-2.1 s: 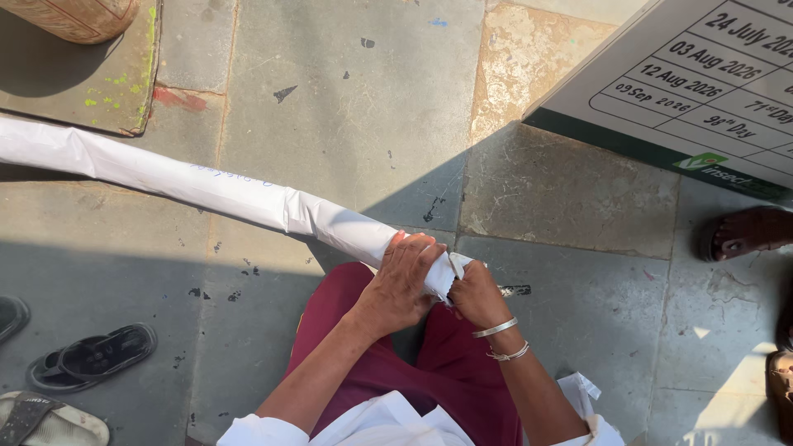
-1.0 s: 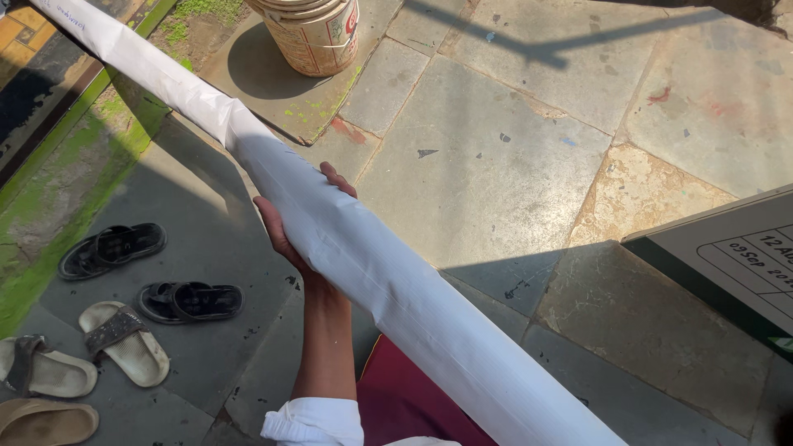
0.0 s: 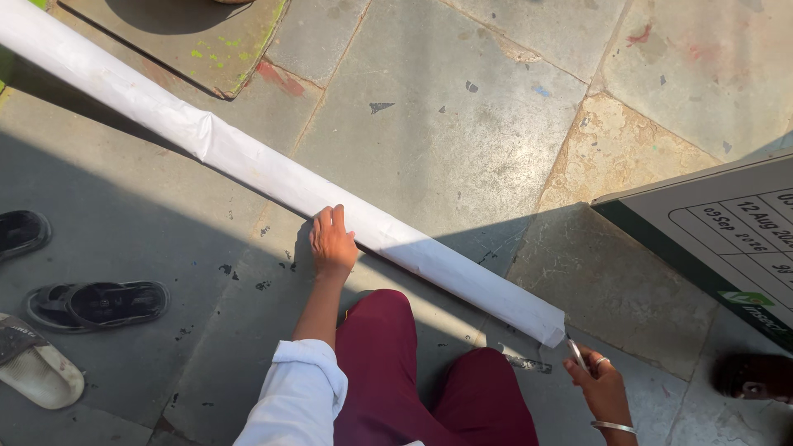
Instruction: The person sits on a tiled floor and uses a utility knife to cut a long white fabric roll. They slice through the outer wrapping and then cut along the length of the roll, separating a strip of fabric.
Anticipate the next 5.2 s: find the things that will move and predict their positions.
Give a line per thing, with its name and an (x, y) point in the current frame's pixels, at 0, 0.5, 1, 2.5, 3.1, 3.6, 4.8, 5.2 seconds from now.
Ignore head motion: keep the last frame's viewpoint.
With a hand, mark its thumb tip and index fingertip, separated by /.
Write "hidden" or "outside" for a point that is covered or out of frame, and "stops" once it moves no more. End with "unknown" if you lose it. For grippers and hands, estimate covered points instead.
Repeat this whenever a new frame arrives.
long white wrapped roll: (260, 167) (285, 158) (293, 170) (302, 174) (316, 180) (328, 190) (355, 207) (370, 201)
utility knife: (576, 354) (435, 255) (402, 240) (388, 238) (434, 258) (440, 272) (430, 258) (447, 251)
left hand: (350, 233)/(338, 206) (356, 214)/(356, 205) (366, 219)/(367, 223) (376, 222)/(372, 223) (372, 220)/(371, 223) (402, 238)/(403, 237) (412, 249)/(414, 252) (424, 236)/(424, 239)
right hand: (564, 358)/(569, 347) (444, 268)/(437, 250) (411, 250)/(412, 245) (393, 260)/(391, 238) (437, 272)/(436, 257) (443, 282)/(444, 265) (435, 277)/(434, 257) (453, 271)/(454, 254)

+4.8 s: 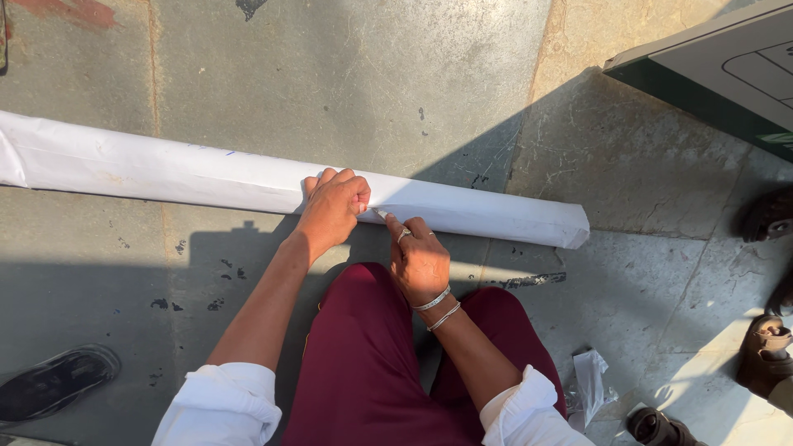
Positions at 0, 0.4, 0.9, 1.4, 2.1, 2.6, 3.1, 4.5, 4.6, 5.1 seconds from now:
long white wrapped roll: (260, 182) (275, 169) (313, 157) (389, 165) (422, 180) (419, 186) (409, 182) (403, 180) stops
utility knife: (383, 216) (400, 200) (517, 196) (598, 231) (569, 237) (554, 218) (538, 216) (540, 223) stops
left hand: (358, 204)/(362, 208) (366, 184)/(367, 188) (396, 178)/(394, 168) (451, 188)/(456, 171) (546, 204)/(560, 211) (532, 211)/(536, 208) (525, 208)/(527, 204) (535, 210)/(530, 204) stops
right hand: (396, 236)/(387, 214) (417, 221)/(411, 201) (524, 210)/(524, 199) (579, 225)/(595, 215) (553, 230)/(563, 220) (546, 220)/(558, 219) (538, 223)/(544, 213) (518, 214)/(527, 216) (518, 212)/(525, 215) (523, 220)/(530, 221)

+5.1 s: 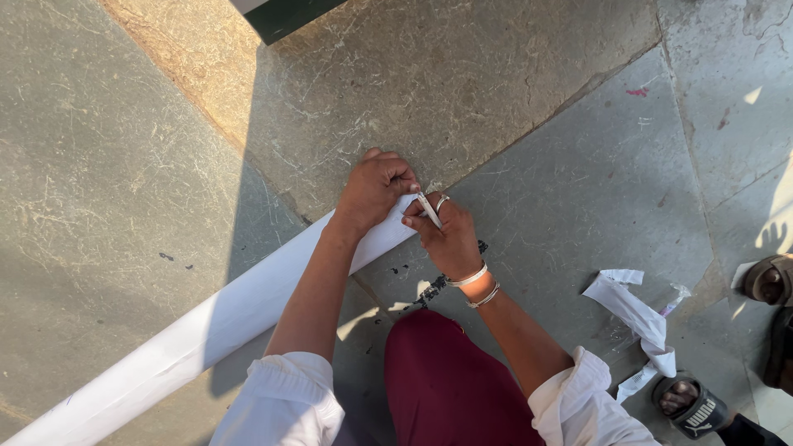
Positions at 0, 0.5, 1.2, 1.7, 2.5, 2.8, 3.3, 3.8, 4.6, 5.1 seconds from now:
long white wrapped roll: (217, 326) (215, 328) (242, 307) (257, 305) (268, 311) (263, 315) (318, 278) (251, 295) (238, 310) (235, 310)
utility knife: (429, 209) (446, 211) (473, 211) (447, 201) (463, 284) (466, 271) (444, 226) (423, 224) stops
left hand: (416, 186)/(409, 185) (420, 192)/(413, 188) (401, 209)/(410, 185) (400, 237)/(386, 196) (377, 291)/(401, 272) (382, 273)/(402, 257) (405, 203)/(401, 197) stops
right hand: (403, 219)/(410, 214) (419, 220)/(424, 213) (459, 227)/(456, 219) (430, 216)/(430, 202) (472, 307)/(470, 278) (469, 299)/(457, 270) (452, 244)/(437, 239) (434, 240)/(427, 256) (423, 238)/(409, 244) (420, 240)/(420, 235)

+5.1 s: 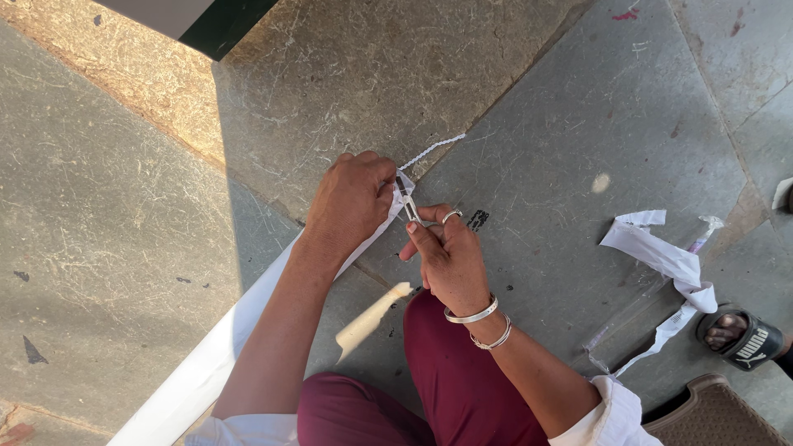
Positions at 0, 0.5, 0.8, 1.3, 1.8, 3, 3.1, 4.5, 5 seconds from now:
long white wrapped roll: (245, 322) (246, 327) (242, 331) (244, 333) (248, 344) (232, 342) (230, 346) (216, 328) (309, 318)
utility knife: (409, 206) (409, 210) (408, 216) (413, 219) (411, 233) (410, 236) (411, 231) (522, 204) (527, 186)
left hand: (388, 188)/(389, 187) (394, 200)/(395, 197) (393, 201)/(397, 197) (399, 207)/(399, 205) (408, 207)/(402, 207) (390, 207)/(395, 202) (392, 208)/(398, 202) (391, 188)/(382, 161) (382, 192)/(376, 162)
right hand: (411, 224)/(413, 218) (410, 226)/(413, 221) (412, 228)/(412, 223) (416, 234)/(415, 233) (413, 244)/(414, 240) (405, 246)/(408, 234) (404, 247)/(407, 234) (473, 238)/(519, 214) (484, 234)/(525, 202)

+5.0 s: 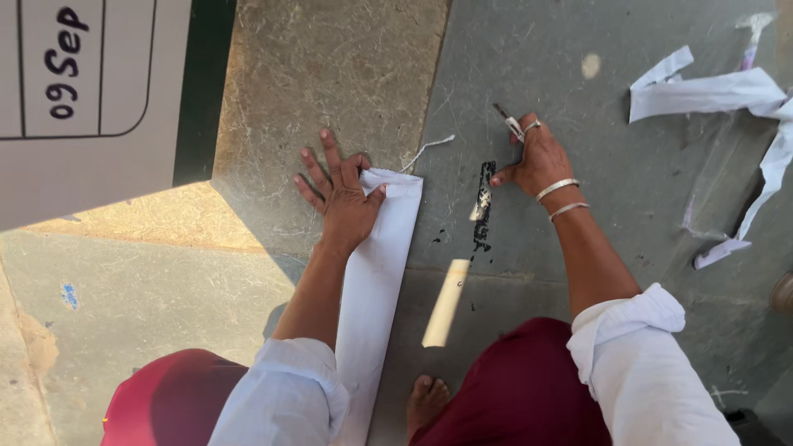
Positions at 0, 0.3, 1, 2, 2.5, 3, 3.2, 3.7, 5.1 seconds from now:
long white wrapped roll: (369, 316) (369, 326) (354, 304) (357, 305) (361, 306) (357, 306) (357, 307) stops
utility knife: (512, 125) (516, 157) (407, 271) (414, 267) (419, 223) (423, 238) (435, 240) (414, 233) (409, 206)
left hand: (384, 189)/(368, 166) (392, 184)/(377, 167) (381, 165)/(391, 160) (389, 188)/(406, 170) (396, 190)/(413, 168) (384, 176)/(404, 167) (388, 192)/(397, 173) (393, 188)/(417, 173) (398, 173)/(416, 170)
right hand: (490, 185)/(516, 140) (486, 191)/(521, 173) (377, 276)/(386, 276) (394, 268)/(400, 265) (412, 245)/(424, 221) (418, 250)/(429, 229) (431, 257)/(438, 235) (408, 252)/(418, 230) (403, 231)/(414, 208)

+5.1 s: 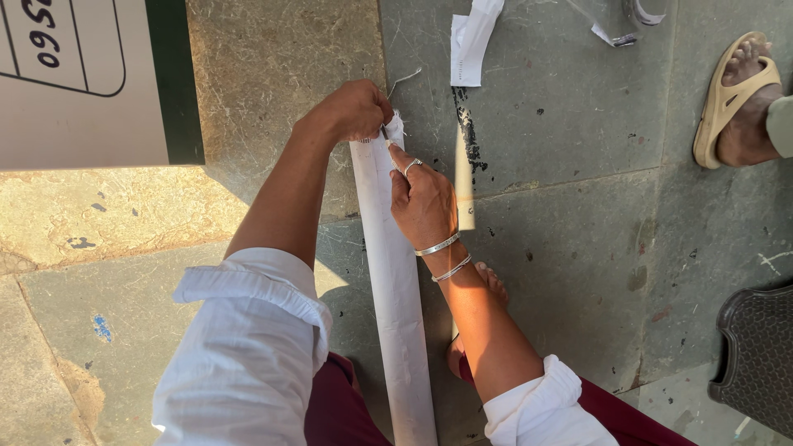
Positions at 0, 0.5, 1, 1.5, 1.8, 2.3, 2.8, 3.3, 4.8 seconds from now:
utility knife: (389, 144) (388, 139) (395, 146) (393, 148) (402, 146) (445, 142) (388, 123) (422, 116) (384, 144)
left hand: (372, 130)/(389, 121) (381, 123)/(389, 125) (383, 128)/(400, 123) (379, 133)/(400, 121) (383, 139)/(403, 120) (361, 148)/(368, 121) (357, 159)/(368, 146) (376, 153)/(379, 130) (368, 139)/(381, 144)
right hand: (394, 171)/(395, 144) (397, 166)/(393, 139) (406, 172)/(403, 145) (405, 178)/(402, 148) (409, 179)/(405, 147) (440, 165)/(440, 154) (380, 136)/(386, 129) (401, 136)/(412, 134) (392, 169)/(390, 143)

